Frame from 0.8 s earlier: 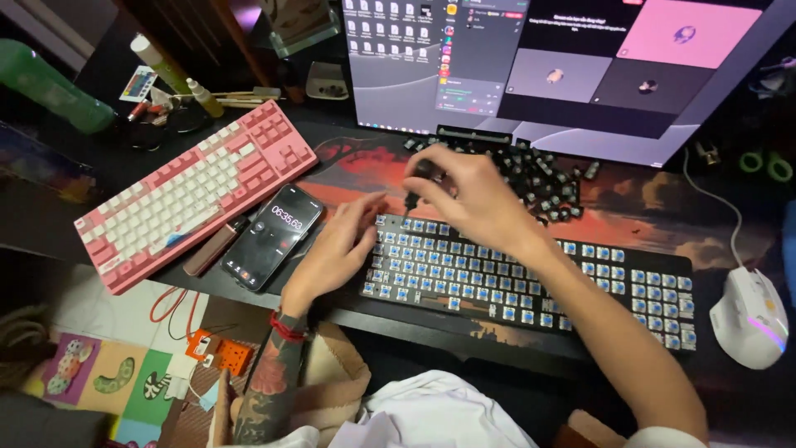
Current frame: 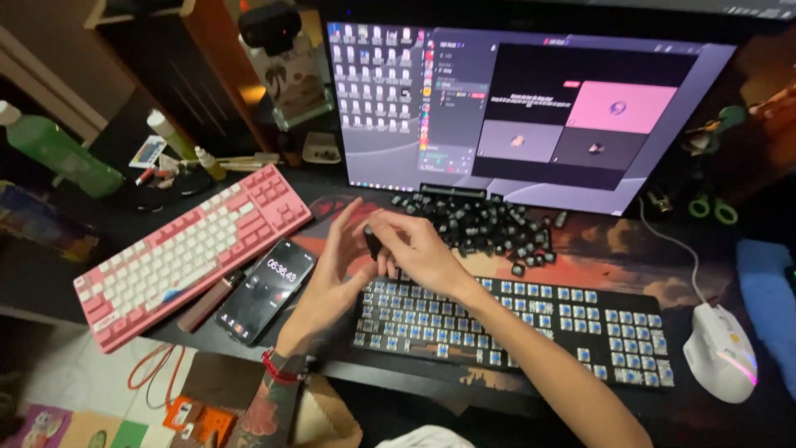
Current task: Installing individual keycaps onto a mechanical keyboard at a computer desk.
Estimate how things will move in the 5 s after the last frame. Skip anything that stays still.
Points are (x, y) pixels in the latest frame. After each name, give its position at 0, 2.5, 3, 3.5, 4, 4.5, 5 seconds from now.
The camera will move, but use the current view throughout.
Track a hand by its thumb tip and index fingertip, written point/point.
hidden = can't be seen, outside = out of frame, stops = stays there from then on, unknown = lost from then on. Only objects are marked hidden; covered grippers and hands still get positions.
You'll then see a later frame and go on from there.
left hand: (378, 265)/(364, 197) (354, 215)/(382, 228) (356, 217)/(386, 233) (358, 221)/(379, 229) (341, 222)/(346, 205) (372, 291)/(371, 269) (375, 285)/(370, 271)

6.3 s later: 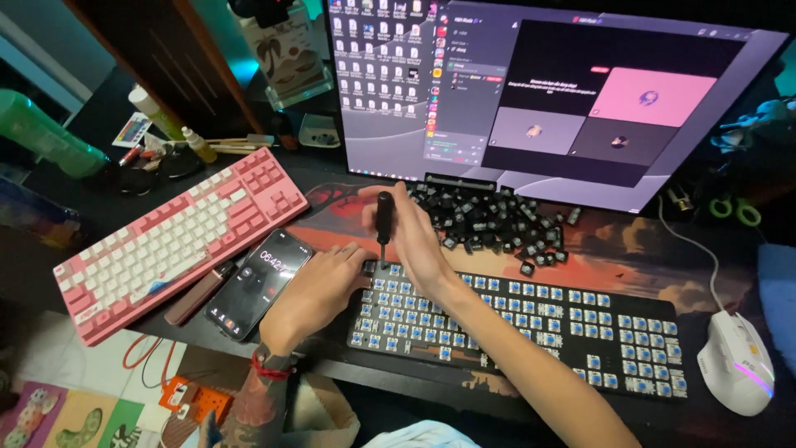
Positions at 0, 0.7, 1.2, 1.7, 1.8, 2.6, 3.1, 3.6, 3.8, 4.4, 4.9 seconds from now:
black-handled screwdriver: (384, 224) (344, 233) (361, 217) (366, 220) (366, 220) (373, 226) (380, 232) (378, 226) (381, 232) (383, 232) (386, 223)
right hand: (397, 188)/(366, 192) (369, 210)/(367, 185) (352, 231)/(348, 210) (357, 234)/(350, 218) (357, 235)/(350, 220) (373, 199)/(355, 208) (384, 199)/(347, 214) (368, 213)/(368, 199) (383, 200)/(359, 212) (391, 200)/(367, 205) (377, 208)/(377, 200)

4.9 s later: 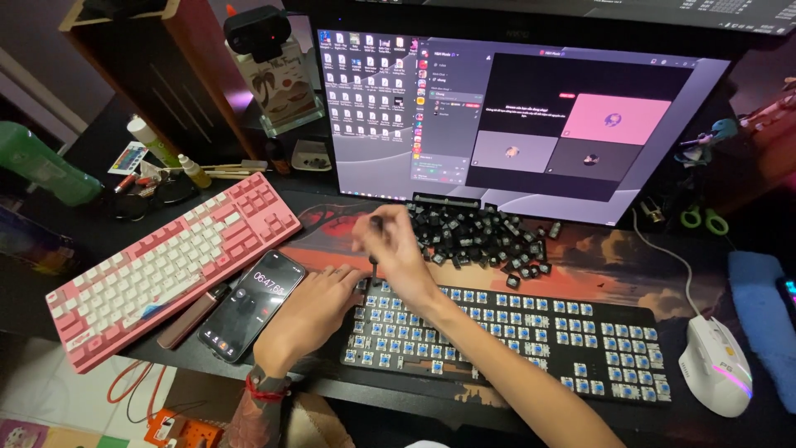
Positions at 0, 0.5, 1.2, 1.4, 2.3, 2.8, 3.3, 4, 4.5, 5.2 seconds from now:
left hand: (363, 298)/(360, 289) (360, 299)/(362, 289) (362, 300)/(361, 290) (362, 298)/(362, 288) (358, 299)/(365, 280) (356, 299)/(366, 273) (358, 300)/(368, 275) (360, 300)/(364, 279) (360, 299)/(365, 278) (356, 297)/(359, 287)
right hand: (366, 225)/(366, 218) (374, 216)/(359, 211) (371, 219)/(356, 215) (370, 224)/(362, 221) (374, 214)/(353, 250) (373, 220)/(358, 233) (364, 228)/(370, 218) (385, 210)/(361, 229) (371, 220)/(369, 217) (383, 210)/(362, 229)

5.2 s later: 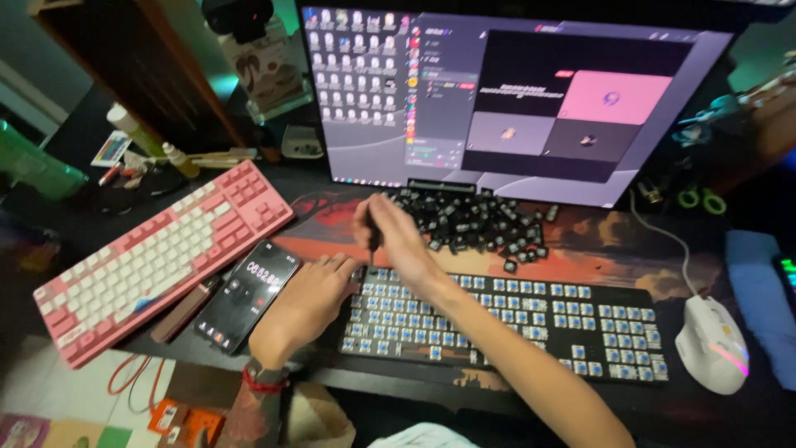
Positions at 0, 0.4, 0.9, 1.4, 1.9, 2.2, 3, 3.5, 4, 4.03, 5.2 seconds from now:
black-handled screwdriver: (373, 233) (428, 232) (440, 234) (443, 236) (434, 230) (434, 243) (439, 243) (438, 233) stops
left hand: (352, 287)/(355, 276) (355, 287)/(360, 271) (357, 288)/(363, 270) (358, 289)/(359, 275) (357, 289)/(356, 278) (356, 288)/(358, 277) (356, 289)/(358, 277) (358, 290)/(354, 280) (356, 289)/(355, 278) (357, 289)/(355, 278) (352, 287)/(363, 262)
right hand: (377, 198)/(356, 218) (441, 195)/(416, 224) (458, 206)/(426, 234) (458, 208)/(433, 220) (434, 224)/(440, 200) (447, 215)/(435, 211) (444, 215)/(438, 211) (438, 225)/(438, 199) (457, 211)/(431, 211) (465, 207)/(428, 217) (458, 207)/(428, 219)

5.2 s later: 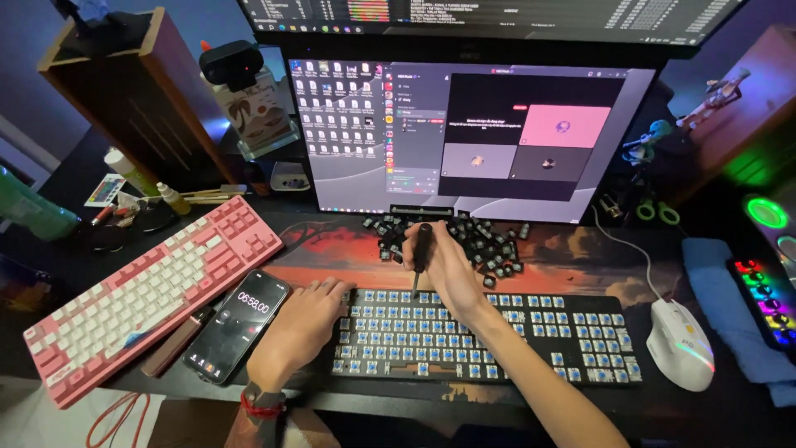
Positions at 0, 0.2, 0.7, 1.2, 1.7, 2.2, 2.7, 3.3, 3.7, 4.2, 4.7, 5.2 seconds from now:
black-handled screwdriver: (422, 251) (434, 255) (412, 259) (411, 263) (470, 266) (471, 265) (470, 270) (470, 258) (466, 255) stops
white wired gaming mouse: (680, 345) (680, 345) (680, 345) (680, 345) (678, 336) (675, 335) (673, 334) (669, 332) (672, 333) (673, 334) (667, 336) (666, 336)
left hand: (341, 309)/(351, 285) (344, 311)/(351, 282) (415, 255)/(425, 225) (421, 255)/(419, 244) (471, 234)/(474, 247) (481, 232)/(485, 253) (485, 242)/(492, 259) (475, 237)/(478, 253) (472, 231)/(475, 249) (481, 237)/(479, 237) stops
right hand: (435, 226)/(408, 239) (403, 260)/(415, 231) (398, 290)/(393, 248) (625, 314)/(658, 295) (661, 336)/(692, 311) (656, 336)/(687, 308) (656, 337)/(681, 306) (658, 339)/(677, 305) (662, 339)/(674, 312) (664, 340)/(673, 311) (660, 345)/(663, 313) (659, 343)/(662, 313)

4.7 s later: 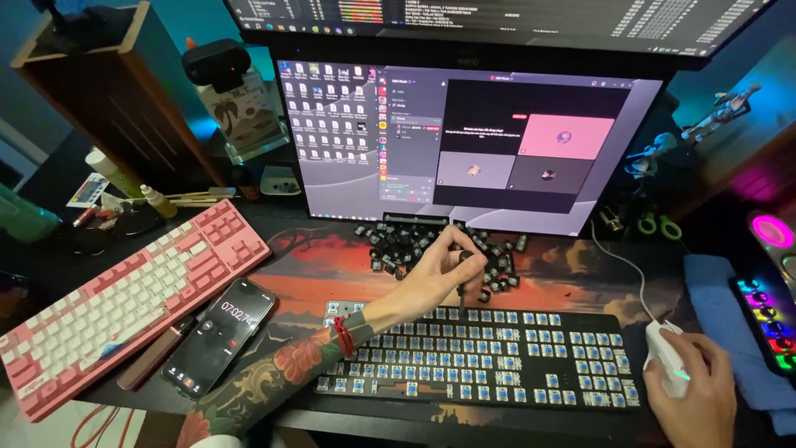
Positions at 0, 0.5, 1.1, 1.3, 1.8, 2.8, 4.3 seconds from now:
left hand: (478, 261)/(474, 257) (481, 261)/(478, 258) (470, 245)/(490, 260) (475, 256)/(490, 264) (477, 257)/(492, 264) (485, 272)/(493, 270) (480, 264)/(485, 260)

